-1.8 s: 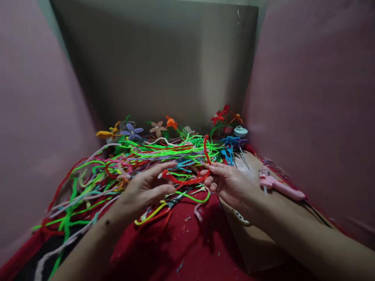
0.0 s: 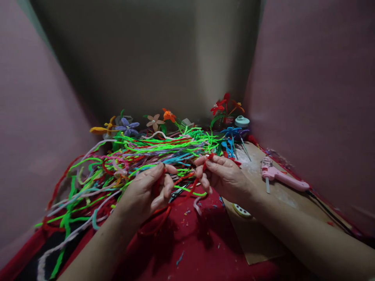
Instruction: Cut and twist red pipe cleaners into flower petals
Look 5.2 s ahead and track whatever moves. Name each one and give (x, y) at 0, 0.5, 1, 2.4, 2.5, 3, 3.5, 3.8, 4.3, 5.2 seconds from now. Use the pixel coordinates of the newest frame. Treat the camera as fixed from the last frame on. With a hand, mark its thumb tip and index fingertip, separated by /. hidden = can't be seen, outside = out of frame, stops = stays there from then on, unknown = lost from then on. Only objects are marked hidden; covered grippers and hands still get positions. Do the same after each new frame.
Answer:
long red pipe cleaner: (185, 178) (215, 263) (232, 254) (213, 236) (209, 232) (207, 233) (211, 231) (211, 232) (213, 241) (220, 253)
left hand: (164, 166)/(176, 172) (178, 178)/(181, 169) (189, 183)/(186, 193) (187, 187)/(187, 189) (186, 189)/(188, 190) (185, 194)/(185, 197) (190, 187)/(189, 189) (190, 194)/(187, 194) (172, 183)/(174, 185) (186, 194)/(178, 207)
right hand: (205, 164)/(199, 164) (197, 183)/(192, 191) (192, 195)/(191, 204) (192, 195)/(197, 207) (194, 194)/(199, 206) (194, 196)/(191, 205) (193, 192)/(191, 202) (193, 193)/(190, 203) (192, 192)/(193, 199) (190, 203)/(192, 210)

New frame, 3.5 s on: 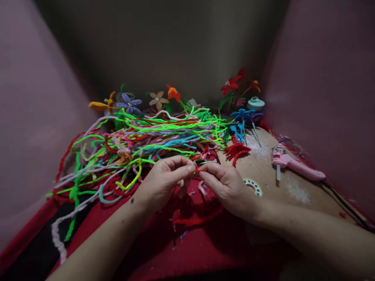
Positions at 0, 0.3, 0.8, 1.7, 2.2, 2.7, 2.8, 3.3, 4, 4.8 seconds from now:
long red pipe cleaner: (218, 212) (217, 214) (220, 222) (227, 234) (228, 234) (216, 214) (219, 217) (220, 230) (218, 224) (217, 216)
left hand: (197, 169)/(195, 171) (196, 175)/(193, 175) (177, 163)/(179, 166) (192, 175)/(184, 187) (195, 175)/(197, 173) (192, 178)/(187, 186) (191, 176)/(185, 185) (199, 179)/(197, 174) (185, 172)/(186, 182) (194, 170)/(184, 183)
right hand: (200, 174)/(197, 184) (199, 175)/(196, 185) (199, 173)/(199, 181) (196, 184)/(197, 191) (200, 177)/(198, 182) (199, 179)/(201, 191) (198, 179)/(202, 189) (199, 172)/(203, 179) (195, 175)/(195, 182) (198, 171)/(200, 176)

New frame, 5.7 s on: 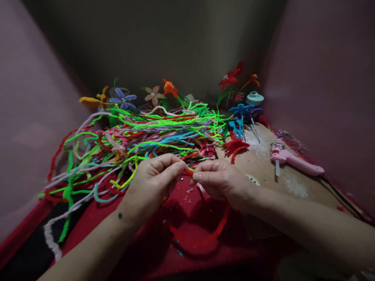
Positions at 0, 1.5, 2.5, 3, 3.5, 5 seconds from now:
long red pipe cleaner: (220, 227) (187, 149) (216, 196) (225, 152) (249, 192) (234, 231)
left hand: (186, 164)/(183, 176) (129, 137)/(124, 144) (155, 143)/(151, 153) (181, 193)/(176, 199) (183, 159)/(180, 154) (193, 174)/(192, 172)
right hand: (192, 178)/(195, 185) (233, 136)/(217, 131) (207, 209)/(177, 178) (231, 122)/(230, 124) (203, 164)/(199, 172) (199, 178)/(198, 186)

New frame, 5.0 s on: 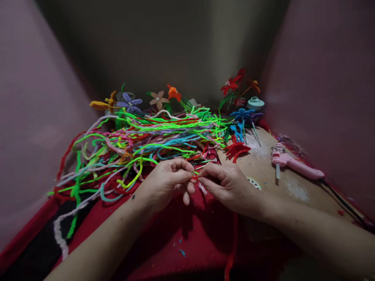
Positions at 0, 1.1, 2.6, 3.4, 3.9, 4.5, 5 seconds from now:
long red pipe cleaner: (236, 230) (230, 225) (235, 223) (236, 221) (193, 171) (216, 150) (198, 171)
left hand: (196, 174)/(195, 173) (192, 175)/(191, 183) (192, 174)/(187, 183) (196, 165)/(195, 172) (153, 141)/(151, 146) (211, 188)/(227, 183) (184, 153)/(186, 154)
right hand: (202, 178)/(200, 186) (200, 176)/(201, 183) (198, 175)/(205, 178) (199, 171)/(202, 177) (199, 173)/(196, 183) (214, 149)/(214, 150) (207, 157)/(200, 158)

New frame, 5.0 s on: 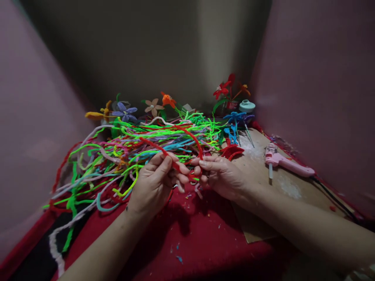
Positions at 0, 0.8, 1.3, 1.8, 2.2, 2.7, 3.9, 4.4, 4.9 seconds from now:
long red pipe cleaner: (190, 176) (177, 165) (174, 164) (174, 163) (173, 160) (173, 159) (180, 162) stops
left hand: (176, 160)/(178, 161) (184, 162)/(189, 167) (182, 162)/(186, 170) (178, 160)/(176, 168) (186, 168)/(186, 171) (187, 168)/(187, 172) (191, 168)/(186, 179) stops
right hand: (199, 162)/(193, 163) (191, 177)/(186, 190) (190, 183)/(185, 187) (189, 178)/(188, 187) (193, 173)/(189, 187) (192, 182)/(192, 188) (190, 179)/(189, 188) (191, 179)/(191, 185) (191, 176)/(191, 183)

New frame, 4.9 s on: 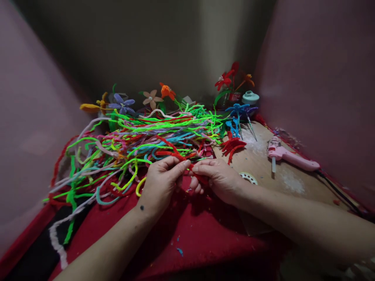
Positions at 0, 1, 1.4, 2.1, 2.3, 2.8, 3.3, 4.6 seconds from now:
long red pipe cleaner: (179, 156) (178, 159) (182, 159) (200, 163) (192, 155) (185, 158) (191, 169) (191, 175)
left hand: (191, 162)/(186, 173) (183, 173)/(189, 171) (185, 183)/(186, 189) (185, 175)/(189, 173) (190, 175)/(189, 184) (186, 165)/(183, 174) (190, 173)/(186, 183) (190, 171)/(188, 180)
right hand: (191, 170)/(192, 177) (193, 172)/(197, 179) (195, 182)/(196, 190) (192, 173)/(194, 183) (196, 178)/(198, 188) (196, 171)/(194, 177) (198, 167)/(190, 163) (192, 184)/(192, 191)

